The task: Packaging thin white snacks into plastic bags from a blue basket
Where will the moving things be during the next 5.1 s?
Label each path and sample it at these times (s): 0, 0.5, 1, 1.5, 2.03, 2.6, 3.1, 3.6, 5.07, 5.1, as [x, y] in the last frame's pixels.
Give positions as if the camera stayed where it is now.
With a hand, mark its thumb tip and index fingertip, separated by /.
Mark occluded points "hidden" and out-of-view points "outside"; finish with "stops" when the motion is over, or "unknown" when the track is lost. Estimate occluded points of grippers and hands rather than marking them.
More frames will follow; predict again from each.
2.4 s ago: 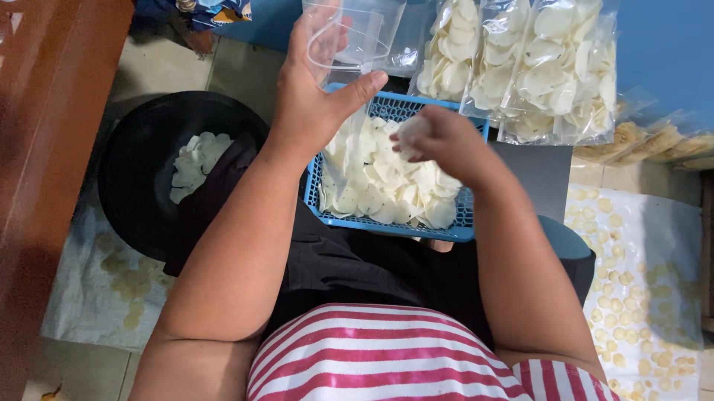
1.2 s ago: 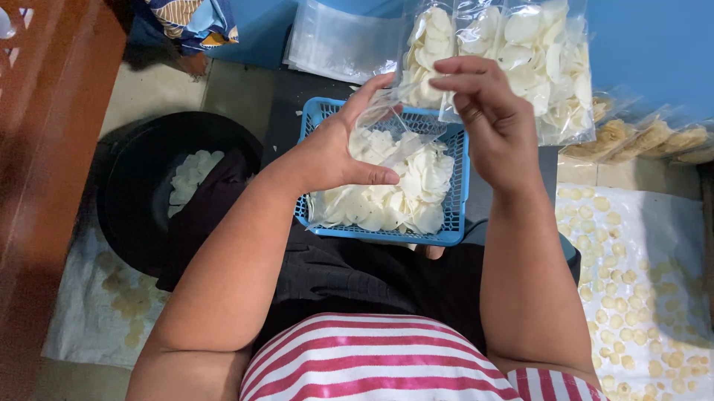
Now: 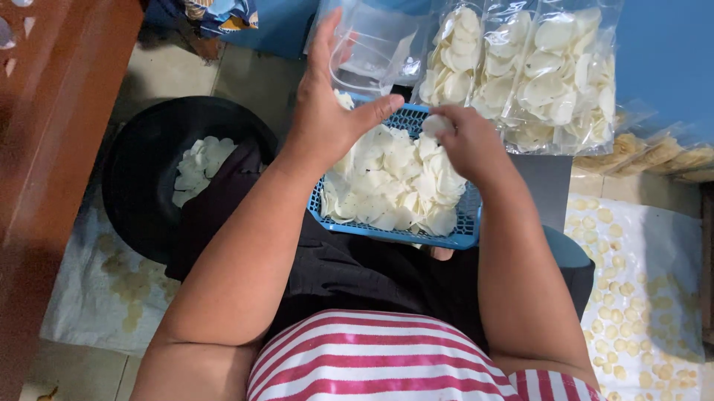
clear plastic zip bag: [359, 84] [401, 125] [390, 98] [366, 91] [361, 76] [368, 76] [372, 79] [376, 83] [395, 106] [395, 106]
thin white round chip: [436, 127] [479, 84] hidden hidden hidden hidden hidden hidden hidden hidden
left hand: [397, 107]/[337, 19] [410, 170]/[410, 59] [412, 147]/[386, 32] [381, 100]/[355, 9] [394, 97]/[340, 12] [400, 103]/[343, 12] [398, 107]/[350, 16] [400, 113]/[354, 18] [417, 150]/[391, 40] [417, 150]/[390, 40]
right hand: [443, 137]/[436, 114] [491, 97]/[501, 69] [537, 82]/[526, 67] [505, 86]/[500, 57] [411, 160]/[406, 143] [409, 163]/[402, 143] [439, 159]/[439, 153] [433, 154]/[433, 154] [430, 160]/[422, 154] [422, 169]/[414, 163]

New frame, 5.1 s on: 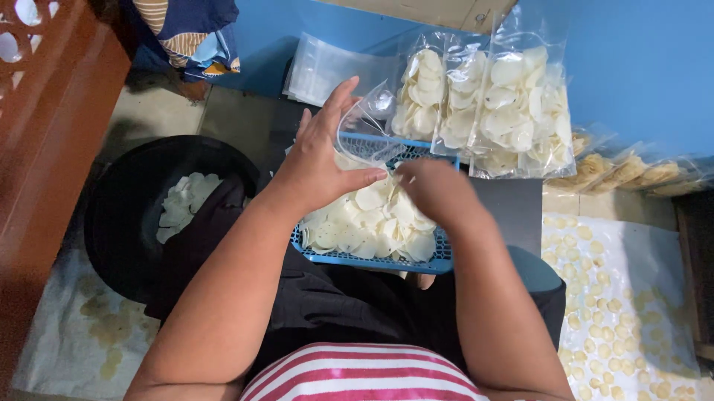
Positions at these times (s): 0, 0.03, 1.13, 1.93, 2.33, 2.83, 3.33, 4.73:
clear plastic zip bag: [363, 139] [362, 139] [357, 145] [372, 153] [376, 160] [322, 155] [311, 159] [357, 109]
thin white round chip: hidden hidden hidden [447, 128] [369, 163] [329, 194] [319, 203] [351, 138]
left hand: [387, 178]/[354, 81] [387, 179]/[353, 81] [384, 186]/[346, 77] [380, 208]/[374, 100] [388, 208]/[379, 97] [299, 188]/[345, 75] [280, 188]/[337, 81] [300, 107]/[339, 73]
right hand: [405, 185]/[398, 180] [399, 194]/[391, 189] [377, 208]/[372, 196] [460, 128]/[479, 119] [437, 129]/[431, 125] [393, 154]/[366, 145] [362, 189]/[350, 183] [411, 134]/[408, 132]

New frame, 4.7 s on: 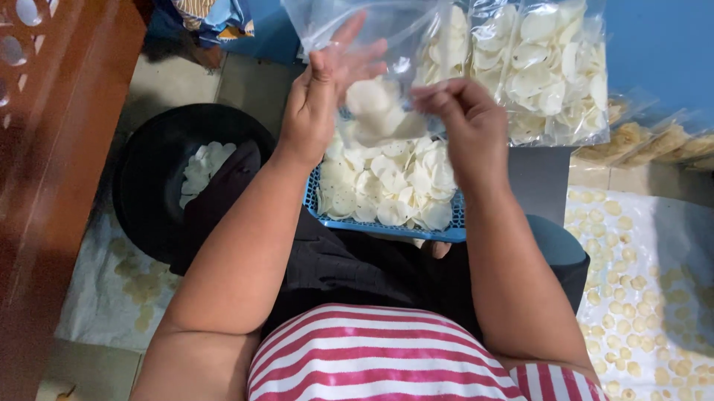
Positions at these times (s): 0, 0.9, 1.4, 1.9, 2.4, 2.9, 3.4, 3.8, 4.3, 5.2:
clear plastic zip bag: [376, 67] [419, 57] [413, 83] [405, 93] [395, 107] [360, 98] [365, 114] [373, 126] [381, 127] [380, 142]
thin white round chip: [369, 99] [414, 68] [400, 93] [399, 115] [386, 139] [351, 130] hidden hidden hidden hidden
thin white round chip: hidden hidden hidden hidden hidden hidden hidden [453, 78] [402, 128] hidden
left hand: [316, 61]/[358, 26] [504, 381]/[562, 379] outside [371, 219]/[319, 74] [403, 174]/[412, 61] [362, 106]/[359, 76] [343, 122]/[361, 94] [340, 131]/[357, 107] [338, 143]/[372, 107] [344, 135]/[346, 132]
right hand: [433, 95]/[430, 93] [474, 74]/[473, 68] [449, 85]/[452, 84] [450, 100]/[454, 93] [425, 120]/[416, 102] [402, 166]/[393, 147] [417, 146]/[414, 148] [472, 82]/[458, 75] [412, 137]/[408, 114] [383, 174]/[384, 175]

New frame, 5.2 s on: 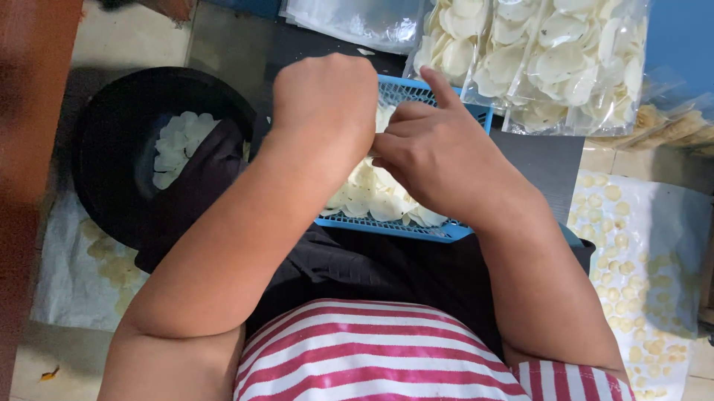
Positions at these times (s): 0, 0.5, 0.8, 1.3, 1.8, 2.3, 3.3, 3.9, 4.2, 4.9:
clear plastic zip bag: [382, 120] [380, 119] [377, 100] [379, 94] [372, 89] [377, 92] [370, 90] [373, 90] [375, 92] [379, 107]
thin white round chip: hidden hidden hidden hidden hidden hidden hidden [436, 108] [435, 93] hidden
left hand: [340, 110]/[343, 106] [363, 96]/[383, 72] [342, 103]/[361, 86] [344, 97]/[380, 61] [342, 93]/[382, 63] [345, 88]/[384, 66] [337, 87]/[373, 60] [339, 86]/[375, 58] [338, 87]/[376, 57] [351, 95]/[389, 70]
right hand: [385, 159]/[386, 160] [399, 146]/[395, 156] [443, 103]/[406, 75] [422, 154]/[422, 153] [482, 60]/[479, 50] [411, 94]/[395, 68] [399, 157]/[399, 153] [457, 108]/[458, 100] [457, 91]/[453, 86] [408, 94]/[382, 83]

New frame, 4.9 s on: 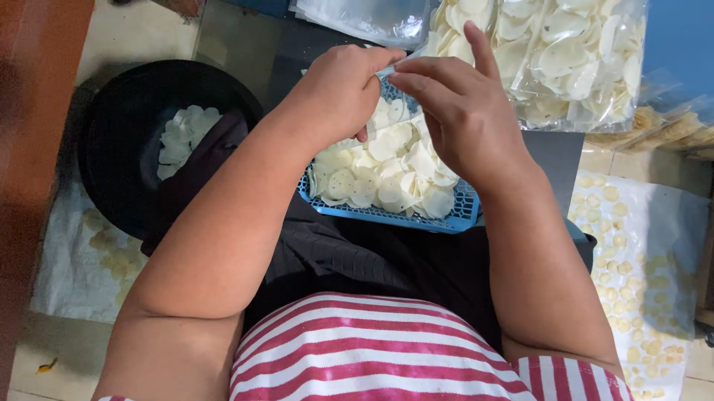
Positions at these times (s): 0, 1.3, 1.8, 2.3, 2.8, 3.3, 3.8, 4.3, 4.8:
clear plastic zip bag: [390, 100] [378, 77] [387, 80] [385, 81] [391, 78] [368, 98] [369, 85] [371, 86] [372, 80]
left hand: [364, 87]/[402, 65] [344, 79]/[382, 53] [349, 79]/[392, 51] [347, 80]/[394, 54] [354, 81]/[395, 52] [335, 100]/[370, 68] [341, 80]/[371, 52] [351, 81]/[374, 71] [340, 76]/[372, 40]
right hand: [421, 87]/[396, 75] [430, 117]/[430, 114] [451, 63]/[454, 57] [455, 71]/[446, 63] [414, 113]/[415, 117] [468, 57]/[463, 49] [382, 65]/[365, 71] [394, 71]/[358, 74] [394, 122]/[390, 109]

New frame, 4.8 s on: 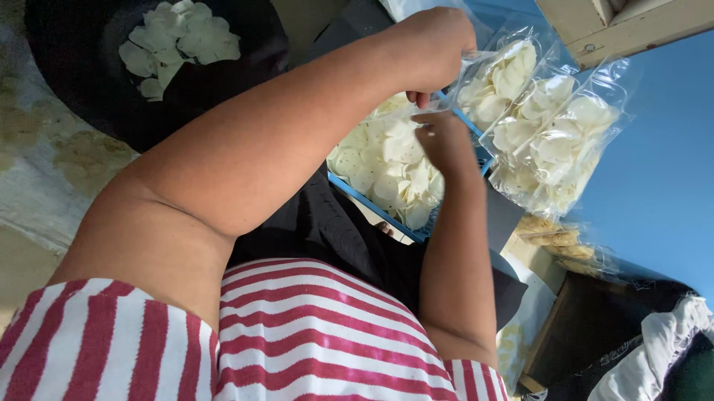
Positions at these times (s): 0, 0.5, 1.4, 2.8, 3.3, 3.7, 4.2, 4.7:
thin white round chip: hidden hidden hidden [437, 132] [505, 88] hidden hidden hidden
left hand: [429, 71]/[466, 59] [439, 75]/[462, 74] [434, 73]/[462, 74] [435, 75]/[466, 70] stops
right hand: [420, 135]/[420, 123] [420, 132]/[421, 135] [484, 89]/[479, 81] [443, 140]/[446, 134] [517, 96]/[521, 83] [523, 84]/[517, 58] [435, 123]/[444, 117] [434, 125]/[435, 128]

